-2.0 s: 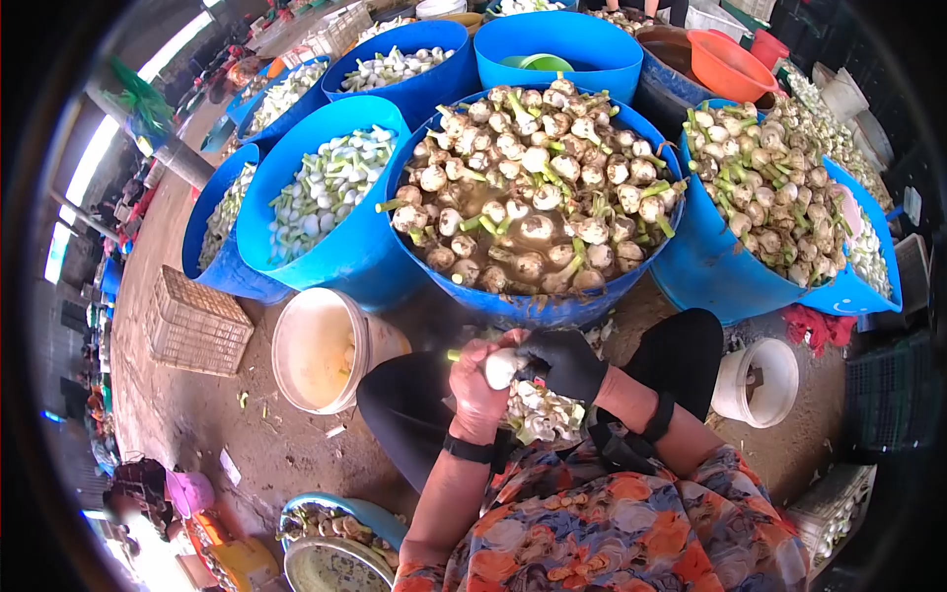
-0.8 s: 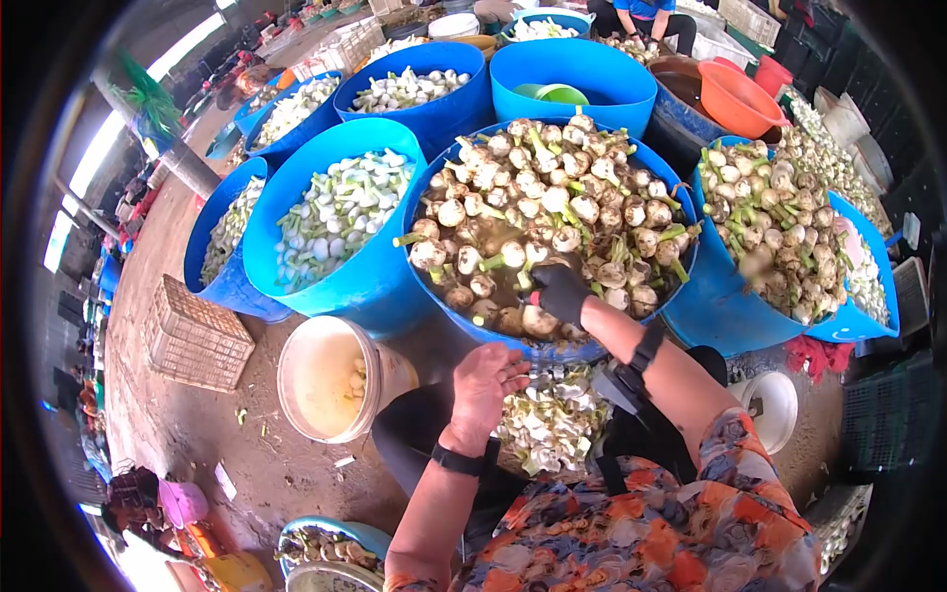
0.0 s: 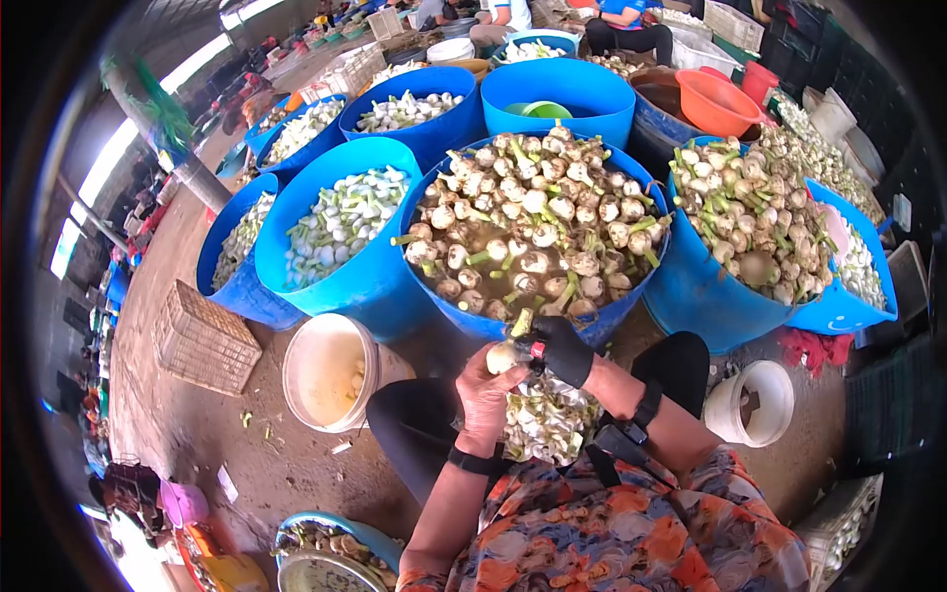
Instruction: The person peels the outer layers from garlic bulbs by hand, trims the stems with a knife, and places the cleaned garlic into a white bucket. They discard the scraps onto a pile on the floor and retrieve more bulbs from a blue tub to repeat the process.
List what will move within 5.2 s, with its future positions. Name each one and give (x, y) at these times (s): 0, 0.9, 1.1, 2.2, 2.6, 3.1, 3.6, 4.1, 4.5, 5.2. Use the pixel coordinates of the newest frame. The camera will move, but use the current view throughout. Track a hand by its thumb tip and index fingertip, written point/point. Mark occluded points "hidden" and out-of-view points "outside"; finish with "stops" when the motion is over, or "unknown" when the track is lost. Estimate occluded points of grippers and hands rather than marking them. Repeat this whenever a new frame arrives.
small red-handled knife: (530, 349) (542, 372) (537, 368) hidden hidden (524, 311) (528, 352) (537, 373) (544, 369) (530, 365)
garlic bulb: (503, 357) (505, 362) (507, 367) (396, 305) hidden hidden hidden hidden hidden hidden
garlic bulb: hidden hidden hidden hidden hidden (505, 317) (507, 358) (509, 365) (513, 386) (516, 386)
left hand: (525, 371)/(504, 343) (511, 357)/(513, 352) (514, 371)/(510, 351) (365, 306)/(385, 295) (413, 287)/(433, 286) (513, 323)/(504, 307) (519, 365)/(501, 344) (491, 348)/(515, 350) (499, 369)/(520, 361) (531, 401)/(520, 364)
right hand: (519, 343)/(515, 340) (530, 370)/(529, 349) (531, 360)/(532, 337) (588, 406)/(578, 384) (510, 289)/(502, 287) (509, 295)/(507, 294) (518, 340)/(518, 342) (530, 367)/(526, 341) (536, 373)/(530, 359) (528, 365)/(529, 339)

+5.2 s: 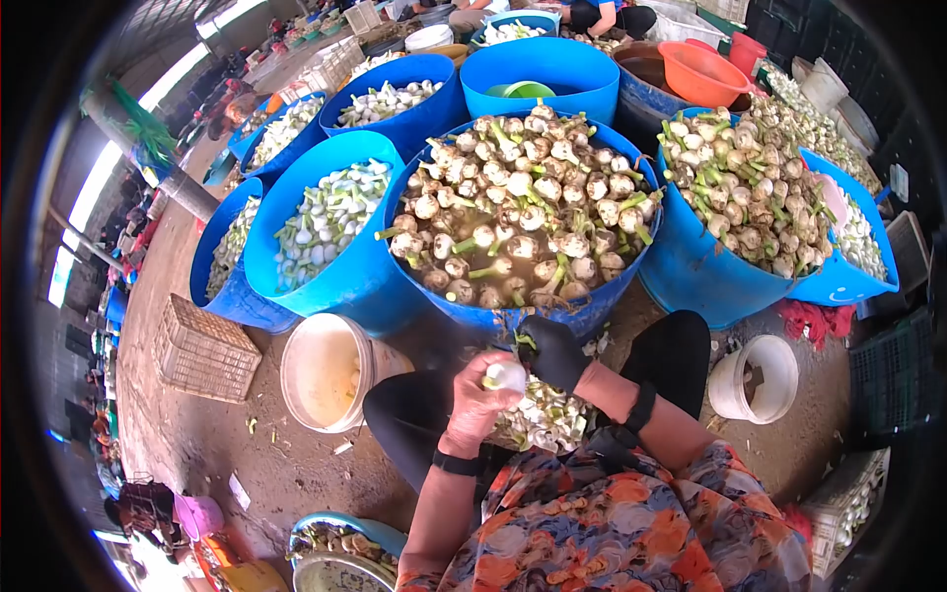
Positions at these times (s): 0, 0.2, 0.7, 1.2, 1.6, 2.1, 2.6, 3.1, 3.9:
small red-handled knife: (521, 355) (527, 354) (532, 382) (550, 350) (573, 395) (522, 422) (498, 345) (477, 276) (515, 344)
garlic bulb: (506, 379) (510, 378) (510, 377) (501, 372) (477, 376) (484, 371) (301, 219) hidden hidden
garlic bulb: (490, 296) (490, 296) (490, 296) (490, 296) (490, 296) (490, 296) (490, 296) (463, 293) (489, 354)
left hand: (523, 394)/(509, 355) (532, 400)/(517, 356) (534, 391)/(514, 360) (476, 349)/(495, 346) (454, 350)/(465, 357) (452, 348)/(467, 352) (306, 275)/(339, 263) (437, 315)/(433, 304) (509, 369)/(482, 334)
right hand: (519, 355)/(518, 328) (524, 343)/(525, 320) (527, 366)/(527, 358) (531, 355)/(520, 351) (548, 397)/(535, 372) (519, 423)/(507, 416) (497, 338)/(489, 336) (468, 276)/(461, 268) (501, 337)/(496, 335)

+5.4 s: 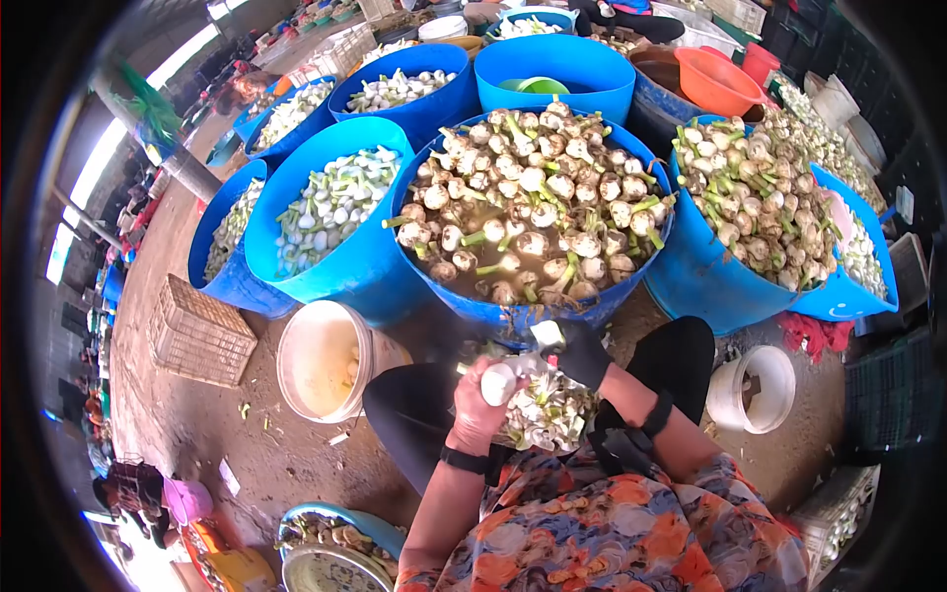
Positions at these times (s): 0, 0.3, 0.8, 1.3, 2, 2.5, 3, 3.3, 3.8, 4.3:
small red-handled knife: (543, 360) (562, 382) (550, 343) (483, 263) (501, 328) (515, 345) (520, 361) (530, 349) (521, 355) (522, 362)
garlic bulb: (499, 383) (459, 361) (303, 228) hidden hidden hidden hidden hidden hidden hidden
garlic bulb: (503, 293) (503, 293) (503, 293) (492, 273) (480, 337) (487, 349) (488, 347) (492, 359) (497, 366) (487, 367)
left hand: (484, 361)/(507, 354) (421, 345)/(452, 332) (295, 277)/(322, 259) (442, 304)/(457, 305) (500, 349)/(474, 325) (488, 352)/(482, 337) (490, 345)/(500, 338) (485, 357)/(505, 347) (495, 366)/(503, 354) (474, 357)/(497, 347)
right hand: (545, 354)/(539, 334) (566, 373)/(554, 352) (544, 341)/(543, 319) (475, 259)/(475, 253) (489, 316)/(487, 320) (501, 338)/(496, 333) (507, 358)/(503, 337) (523, 350)/(512, 338) (518, 346)/(515, 329) (523, 357)/(520, 335)

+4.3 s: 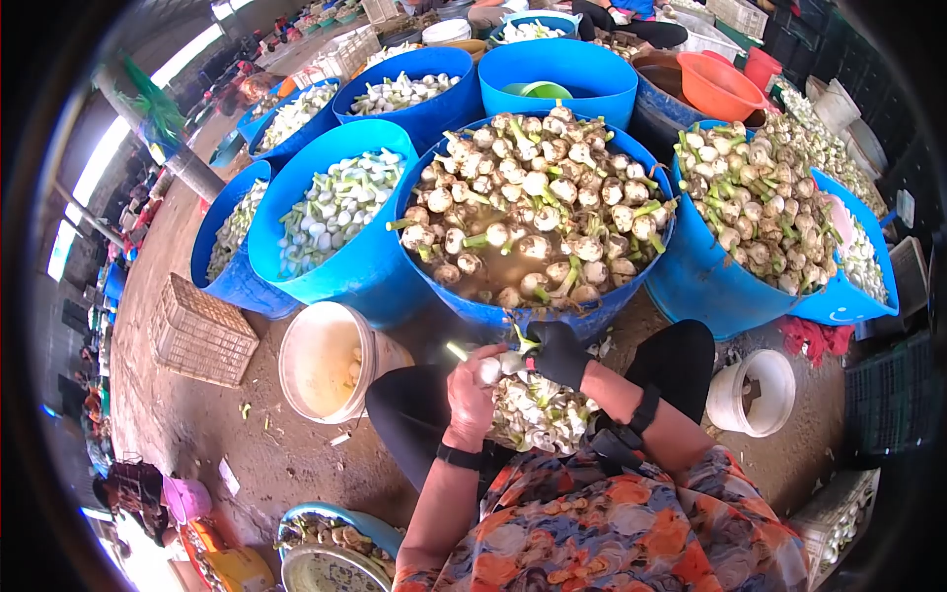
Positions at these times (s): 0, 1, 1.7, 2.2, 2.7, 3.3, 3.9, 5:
small red-handled knife: (524, 364) (528, 388) (544, 310) (533, 292) (519, 329) (533, 371) (538, 354) (539, 353)
garlic bulb: (490, 369) (503, 364) (331, 355) hidden hidden hidden hidden hidden
garlic bulb: (533, 284) (533, 284) (533, 284) (511, 291) (501, 337) (499, 352) (491, 351) (514, 359)
left hand: (477, 359)/(499, 349) (478, 347)/(505, 353) (318, 371)/(351, 337) (484, 325)/(481, 310) (524, 349)/(494, 318) (476, 340)/(496, 331) (478, 351)/(486, 334) (515, 374)/(508, 339)
right hand: (525, 359)/(523, 337) (511, 385)/(497, 372) (538, 305)/(539, 279) (528, 291)/(520, 279) (505, 315)/(506, 321) (518, 370)/(515, 339) (534, 344)/(535, 325) (540, 335)/(538, 310)

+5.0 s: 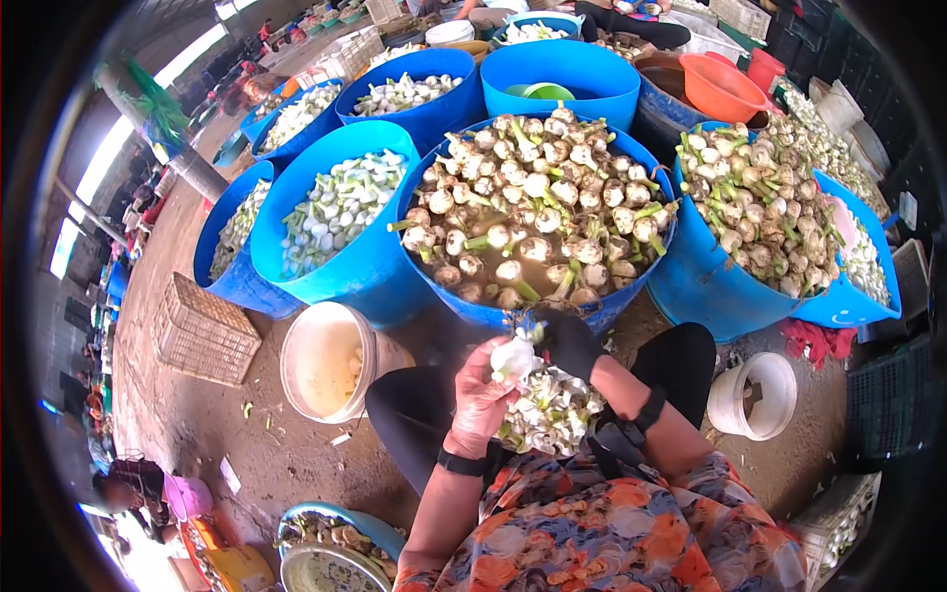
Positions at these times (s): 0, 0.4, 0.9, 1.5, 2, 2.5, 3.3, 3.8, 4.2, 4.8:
small red-handled knife: (539, 355) (539, 366) (530, 375) (539, 354) (513, 287) (521, 326) (539, 356) (545, 354) (537, 364) (553, 375)
garlic bulb: (512, 361) (511, 364) (505, 366) (413, 342) hidden hidden hidden hidden hidden hidden
garlic bulb: (509, 271) (509, 271) (509, 271) (509, 271) (489, 271) (499, 330) (509, 364) (508, 360) (502, 364) (458, 360)
left hand: (512, 376)/(507, 341) (526, 377)/(506, 336) (487, 353)/(499, 344) (383, 351)/(408, 333) (422, 329)/(435, 316) (531, 348)/(496, 306) (481, 346)/(526, 348) (492, 353)/(520, 352) (514, 362)/(505, 347) (437, 351)/(464, 340)
right hand: (540, 337)/(537, 312) (535, 352)/(537, 345) (528, 356)/(533, 352) (537, 345)/(542, 329) (512, 283)/(514, 273) (507, 319)/(510, 313) (532, 347)/(528, 329) (538, 346)/(531, 330) (532, 358)/(525, 337) (559, 368)/(547, 353)

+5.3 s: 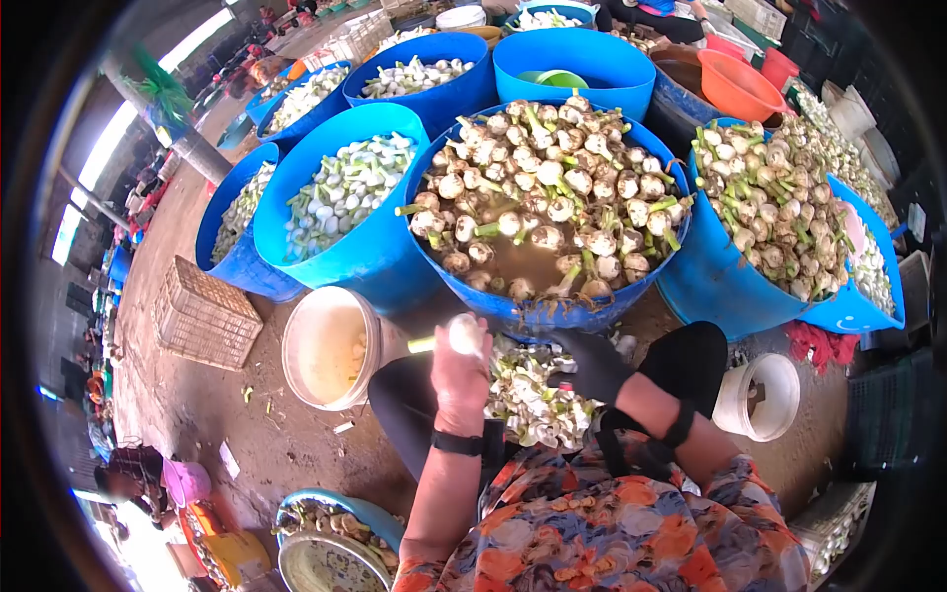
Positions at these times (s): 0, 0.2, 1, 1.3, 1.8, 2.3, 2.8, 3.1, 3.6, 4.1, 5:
small red-handled knife: (545, 348) (521, 363) (527, 362) (531, 352) (519, 360) (508, 367) (518, 347) (529, 401) (534, 355) (539, 309) (549, 344)
garlic bulb: (465, 334) (498, 339) (502, 349) (506, 351) (479, 341) (506, 340) (496, 345) (487, 346) hidden hidden hidden
garlic bulb: (521, 289) (521, 289) (521, 289) (521, 289) (521, 289) (521, 289) (521, 289) (521, 289) (514, 294) (506, 300) (519, 342)
left hand: (437, 329)/(461, 316) (469, 331)/(490, 320) (484, 330)/(501, 330) (488, 331)/(504, 332) (453, 327)/(486, 324) (476, 330)/(505, 327) (467, 329)/(499, 322) (462, 328)/(493, 330) (425, 284)/(440, 283) (506, 306)/(505, 280) (544, 358)/(511, 330)
right hand: (550, 379)/(548, 333) (513, 360)/(516, 337) (529, 356)/(522, 340) (529, 350)/(525, 334) (552, 383)/(543, 375) (517, 365)/(507, 357) (521, 357)/(519, 338) (525, 404)/(529, 393) (525, 292)/(526, 279) (537, 302)/(526, 287) (534, 328)/(533, 337)

